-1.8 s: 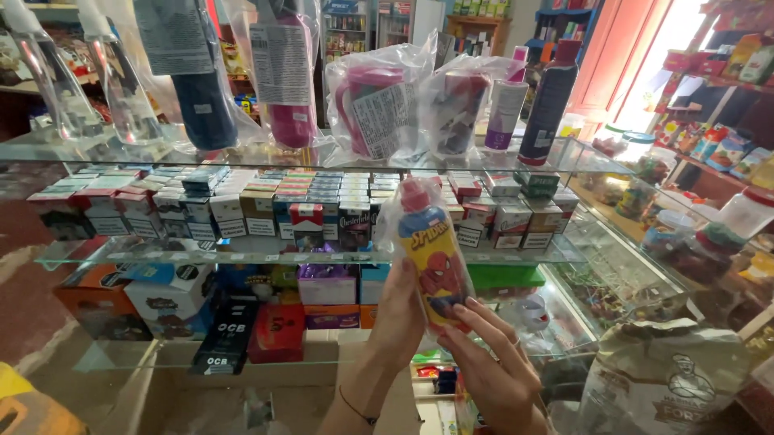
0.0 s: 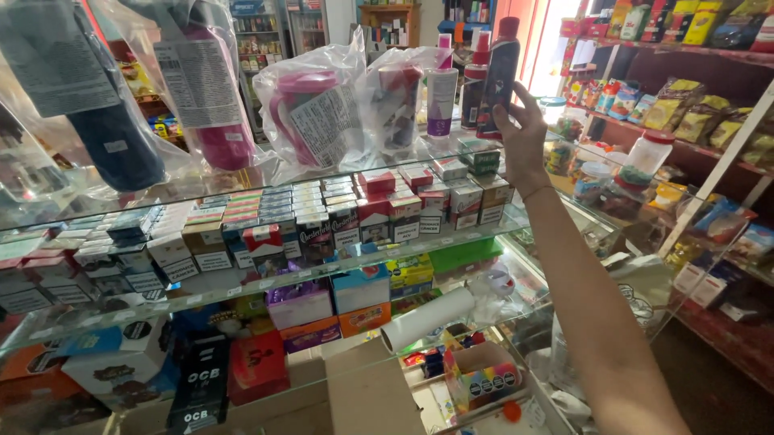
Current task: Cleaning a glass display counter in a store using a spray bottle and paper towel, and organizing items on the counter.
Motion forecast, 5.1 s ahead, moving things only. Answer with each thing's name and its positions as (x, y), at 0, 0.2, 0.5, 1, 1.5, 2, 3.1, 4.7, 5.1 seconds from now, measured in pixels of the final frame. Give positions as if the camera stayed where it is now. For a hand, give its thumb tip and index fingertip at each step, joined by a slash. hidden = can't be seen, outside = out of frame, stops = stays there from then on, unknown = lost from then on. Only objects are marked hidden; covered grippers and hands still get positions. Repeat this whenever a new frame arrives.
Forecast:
tall dark bottle with red cap: (498, 81) (510, 79) (522, 109) (523, 140) (521, 167) (500, 172) hidden (273, 429) (273, 429)
small dark spray bottle with red nozzle: (475, 85) (475, 85) (475, 85) (475, 85) (475, 85) (475, 85) (503, 73) (393, 312) (355, 327)
right hand: (498, 103)/(519, 80) (520, 100)/(527, 78) (538, 125)/(533, 103) (543, 158)/(509, 141) (534, 180)/(527, 141) (516, 182)/(510, 142) (483, 94)/(509, 62) (403, 317)/(396, 289) (370, 319)/(364, 281)

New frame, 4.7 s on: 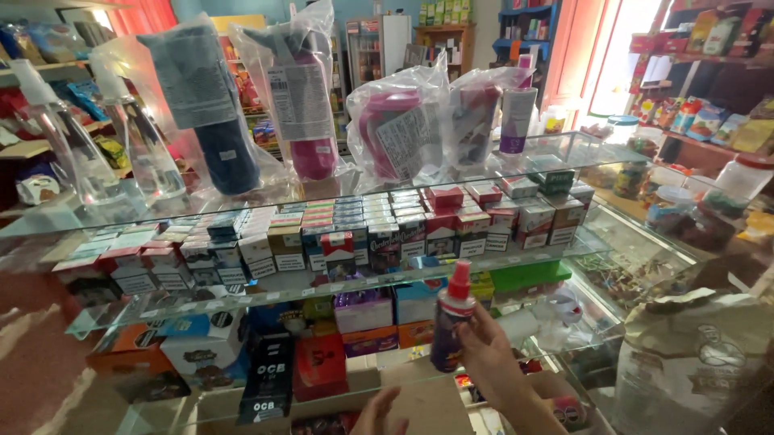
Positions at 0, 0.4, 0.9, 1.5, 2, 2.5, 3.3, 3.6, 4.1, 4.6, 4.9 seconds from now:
small dark spray bottle with red nozzle: (451, 321) (414, 331) (417, 348) (430, 353) (469, 341) (490, 327) (396, 346) hidden hidden hidden hidden
white and purple Frozen spray bottle: (516, 111) (516, 111) (516, 111) (516, 111) (516, 111) (516, 111) (516, 111) (516, 111) (516, 106) (572, 97) (500, 213)
left hand: (409, 420)/(396, 390) (433, 378)/(395, 334) (417, 380)/(410, 349) (411, 376)/(438, 370) (435, 375)/(459, 382) (466, 331)/(519, 366) (419, 363)/(404, 339) unknown
right hand: (462, 327)/(454, 299) (432, 325)/(425, 288) (438, 323)/(425, 287) (451, 313)/(435, 284) (500, 286)/(492, 278) (491, 278)/(476, 297) (436, 261)/(425, 250) (523, 129)/(546, 107) (490, 129)/(526, 94) (549, 114)/(550, 104) (518, 227)/(493, 192)

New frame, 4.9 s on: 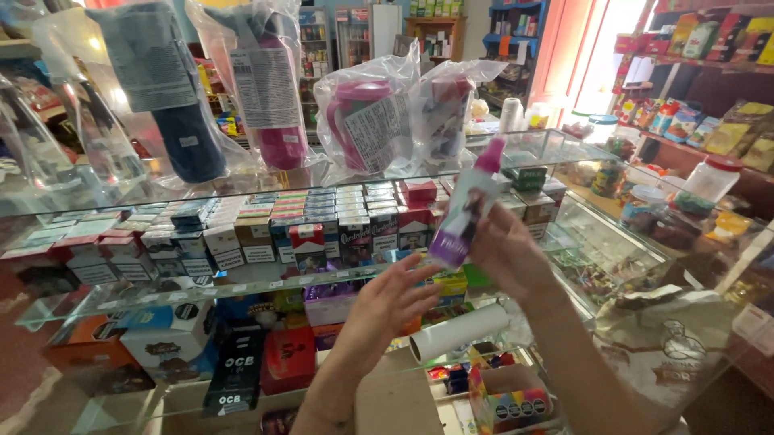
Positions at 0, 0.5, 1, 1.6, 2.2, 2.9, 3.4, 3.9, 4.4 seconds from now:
white and purple Frozen spray bottle: (467, 208) (436, 251) (436, 258) (441, 267) (424, 263) (413, 265) (436, 248) stops
left hand: (405, 273)/(423, 261) (420, 292)/(420, 275) (404, 290)/(430, 285) (435, 313)/(415, 278) (406, 305)/(383, 272) (423, 285)/(380, 259) (410, 284)/(399, 266) (403, 283)/(439, 290) (411, 284)/(450, 300)
right hand: (483, 222)/(461, 188) (462, 243)/(443, 208) (467, 231)/(444, 201) (460, 243)/(455, 212) (465, 227)/(456, 214) (451, 248)/(431, 251) (495, 213)/(482, 205) (477, 191)/(456, 180) (468, 187)/(446, 175)

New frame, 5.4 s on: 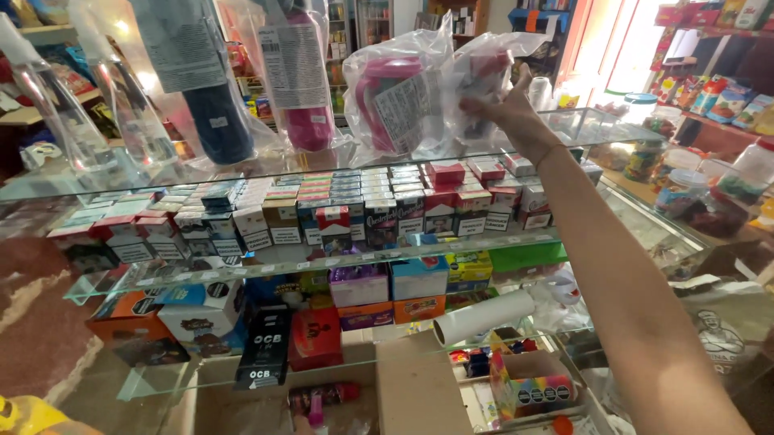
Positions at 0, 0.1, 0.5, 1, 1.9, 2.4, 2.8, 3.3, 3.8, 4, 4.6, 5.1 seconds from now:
red Spider-Man cup in plastic bag: (481, 93) (481, 91) (510, 85) (551, 81) (448, 231) (451, 230) (444, 226) (445, 227) (442, 223) (441, 226) (442, 223) (452, 228)
right hand: (464, 106)/(527, 64) (461, 110)/(519, 61) (471, 88)/(523, 61) (530, 88)/(543, 58) (504, 248)/(494, 190) (488, 238)/(479, 178) (484, 232)/(475, 181) (487, 231)/(477, 183) (482, 236)/(483, 202) (471, 249)/(483, 225) (519, 234)/(499, 202) (489, 217)/(526, 172)

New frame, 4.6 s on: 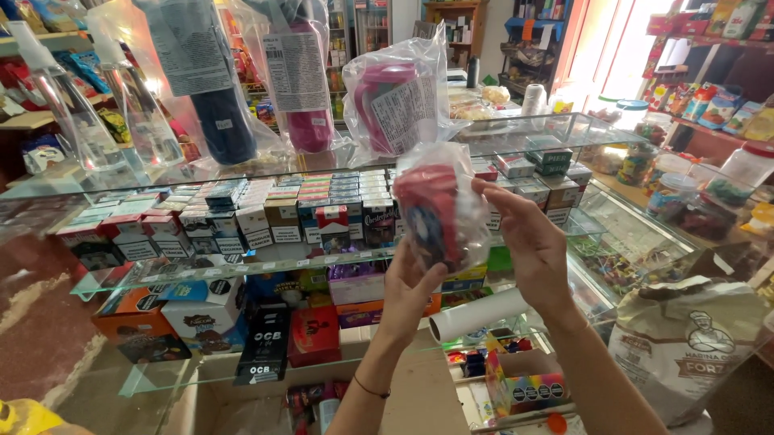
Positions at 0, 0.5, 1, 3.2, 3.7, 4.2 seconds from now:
red Spider-Man cup in plastic bag: (435, 214) (445, 218) (460, 230) (337, 410) stops
pink unicorn mug in plastic bag: (393, 106) (393, 106) (393, 106) (386, 108) (390, 109) (427, 90)
left hand: (454, 266)/(431, 222) (406, 245)/(449, 248) (412, 247)/(459, 256) unknown
right hand: (503, 219)/(485, 190) (478, 207)/(512, 168) (488, 200)/(477, 194) (357, 107)/(390, 64) (383, 94)/(396, 74) (456, 82)/(464, 66)

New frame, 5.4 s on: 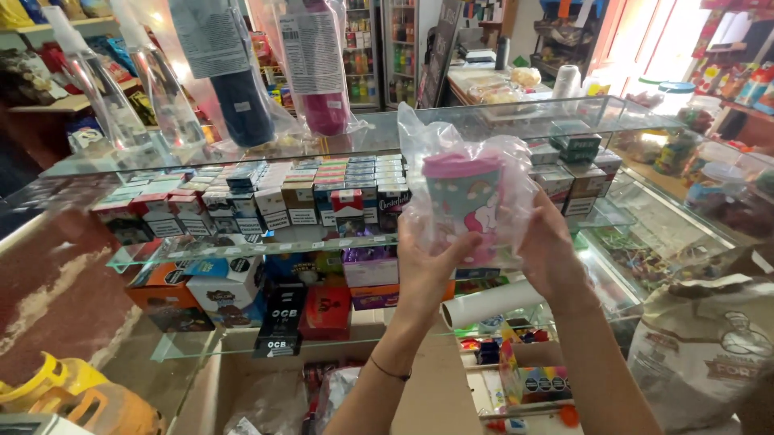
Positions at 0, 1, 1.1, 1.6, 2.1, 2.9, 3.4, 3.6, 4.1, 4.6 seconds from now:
pink unicorn mug in plastic bag: (464, 205) (473, 206) (473, 207) (483, 194) (458, 183) (465, 206) (474, 202) (479, 200) (480, 193) (464, 193)
left hand: (489, 234)/(436, 196) (426, 212)/(447, 216) (427, 212)/(447, 216) (484, 251)/(453, 219) (491, 254)/(453, 210) (441, 216)/(471, 222) (455, 224)/(477, 224) (454, 236)/(467, 230) (454, 231)/(461, 226) (450, 217)/(452, 228)
right hand: (545, 203)/(510, 168) (514, 207)/(507, 188) (515, 207)/(508, 186) (531, 203)/(539, 177) (469, 268)/(459, 225) (504, 209)/(515, 184) (504, 214)/(504, 192) (507, 219)/(504, 191) (508, 216)/(503, 195) (508, 211)/(520, 189)

